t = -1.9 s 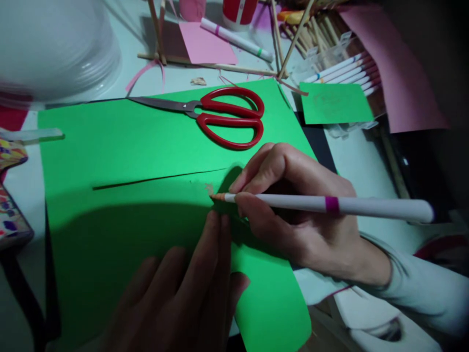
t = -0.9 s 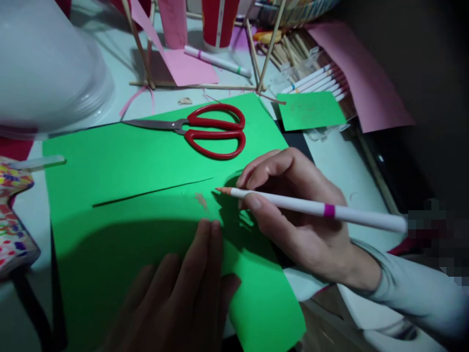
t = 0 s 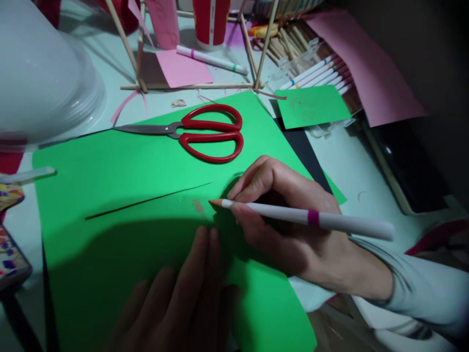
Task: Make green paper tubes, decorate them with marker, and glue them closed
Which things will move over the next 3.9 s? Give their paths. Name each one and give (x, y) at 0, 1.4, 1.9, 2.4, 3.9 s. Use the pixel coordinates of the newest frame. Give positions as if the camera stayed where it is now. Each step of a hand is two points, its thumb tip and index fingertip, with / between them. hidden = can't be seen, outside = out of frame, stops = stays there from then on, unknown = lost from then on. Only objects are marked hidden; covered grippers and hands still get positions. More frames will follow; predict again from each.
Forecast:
white marker with purple band and orange tip: (302, 216) (301, 207) (304, 214) (311, 213) (334, 187)
left hand: (218, 280)/(220, 239) (221, 285)/(219, 238) (217, 286)/(215, 242) (216, 288)/(219, 240) (216, 282)/(230, 242)
right hand: (230, 219)/(249, 221) (229, 211)/(249, 217) (235, 211)/(251, 220) (242, 202)/(254, 217) (258, 188)/(285, 201)

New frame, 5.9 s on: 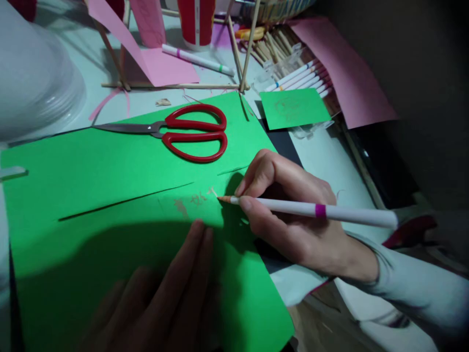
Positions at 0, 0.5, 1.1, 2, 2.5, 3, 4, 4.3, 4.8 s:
white marker with purple band and orange tip: (308, 208) (313, 207) (325, 164) (314, 289) hidden hidden (261, 143) (257, 111) (259, 107)
green paper strip: (224, 266) (222, 267) (226, 278) (238, 311) hidden hidden (197, 251) hidden hidden
left hand: (204, 297)/(221, 255) (196, 295)/(209, 261) (188, 297)/(213, 246) (195, 272)/(153, 221) unknown
right hand: (237, 199)/(260, 212) (246, 193)/(263, 206) (288, 158)/(309, 177) (274, 274)/(259, 274) unknown

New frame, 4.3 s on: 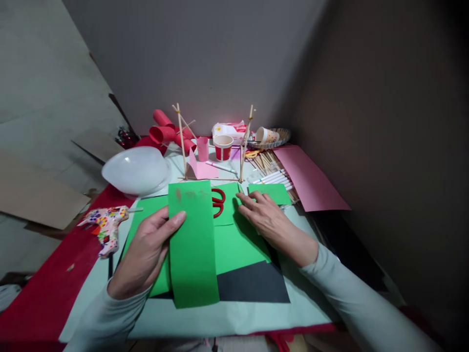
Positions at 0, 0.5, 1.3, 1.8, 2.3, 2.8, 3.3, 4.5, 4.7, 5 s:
white marker with purple band and orange tip: (243, 195) (242, 194) (250, 206) (250, 206) (250, 206) (249, 204) (248, 202) (221, 238) (219, 234) (216, 238)
green paper strip: (193, 242) (187, 239) (193, 248) (186, 248) (186, 270) (189, 292) (197, 287) (210, 282) stops
left hand: (194, 211)/(194, 205) (183, 217)/(187, 216) (173, 240)/(165, 239) (166, 246)/(158, 225) unknown
right hand: (244, 213)/(241, 214) (250, 208)/(239, 208) (219, 244)/(230, 239) (226, 253)/(229, 244) (227, 244)/(221, 240) (203, 209)/(193, 201) (255, 226)/(248, 225) (201, 232)/(206, 237) (198, 231)/(204, 235) (195, 236)/(201, 239)

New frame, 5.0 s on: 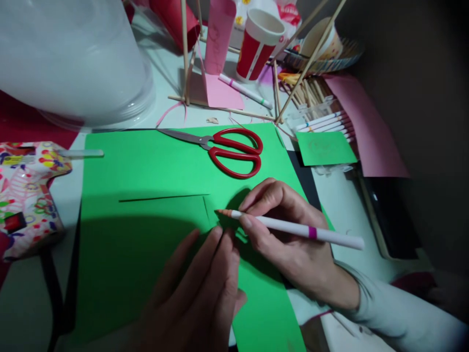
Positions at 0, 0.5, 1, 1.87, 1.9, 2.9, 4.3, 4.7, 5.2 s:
white marker with purple band and orange tip: (291, 228) (289, 214) (308, 241) (309, 255) (311, 259) (404, 311) (325, 253) (322, 256) (320, 261)
green paper strip: (253, 279) (257, 297) (272, 314) (277, 289) (278, 290) (253, 230) (263, 226) (261, 226) (259, 226)
left hand: (232, 283)/(237, 249) (235, 287)/(244, 255) (229, 292)/(244, 268) (246, 331)/(248, 269) (243, 322)/(246, 265) (241, 284)/(244, 245) (222, 298)/(243, 262) (221, 304)/(250, 266) (227, 300)/(253, 264)
right hand: (238, 219)/(252, 224) (250, 208)/(261, 217) (264, 232)/(253, 231) (307, 249)/(293, 223) (306, 253)/(289, 227) (354, 276)/(311, 229) (266, 234)/(284, 246) (263, 238)/(281, 249) (263, 246)/(281, 259)

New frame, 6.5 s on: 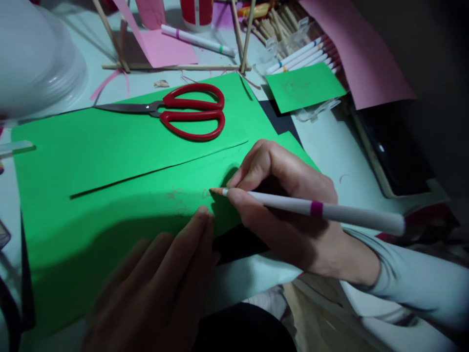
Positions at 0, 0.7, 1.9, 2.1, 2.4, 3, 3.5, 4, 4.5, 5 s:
white marker with purple band and orange tip: (304, 206) (322, 163) (281, 204) (276, 205) (277, 209) (296, 217) (302, 195) (323, 182) (305, 189) (317, 190)
left hand: (192, 269)/(218, 229) (185, 270)/(216, 235) (239, 263)/(240, 234) (235, 258)/(236, 234) (233, 266)/(242, 238) unknown
right hand: (229, 192)/(249, 207) (249, 168)/(270, 177) (225, 208)/(233, 206) (224, 213)/(229, 209) (223, 218)/(231, 216) (234, 216)/(251, 215) (240, 190)/(260, 198) (252, 176)/(274, 186) (244, 186)/(264, 190) (246, 190)/(272, 193)

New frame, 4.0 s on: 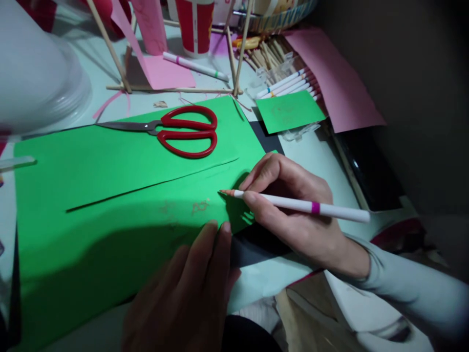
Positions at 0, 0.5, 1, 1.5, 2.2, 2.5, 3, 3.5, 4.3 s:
white marker with purple band and orange tip: (295, 204) (283, 209) (293, 210) (294, 210) (303, 216) (317, 218) (327, 191) (308, 188) (274, 182)
green paper strip: (214, 202) (214, 199) (213, 200) (213, 201) (213, 202) (212, 201) (211, 200) (213, 203) (191, 210)
left hand: (247, 269)/(251, 222) (222, 266)/(226, 230) (213, 264)/(223, 228) (221, 269)/(230, 233) (218, 266)/(232, 231) (220, 267)/(237, 230) (218, 270)/(230, 234) (221, 278)/(222, 249) (220, 268)/(217, 231)
right hand: (236, 196)/(256, 205) (231, 203)/(249, 208) (233, 207)/(256, 210) (235, 204)/(257, 208) (234, 211)/(261, 213) (245, 202)/(267, 213) (263, 184)/(285, 192) unknown

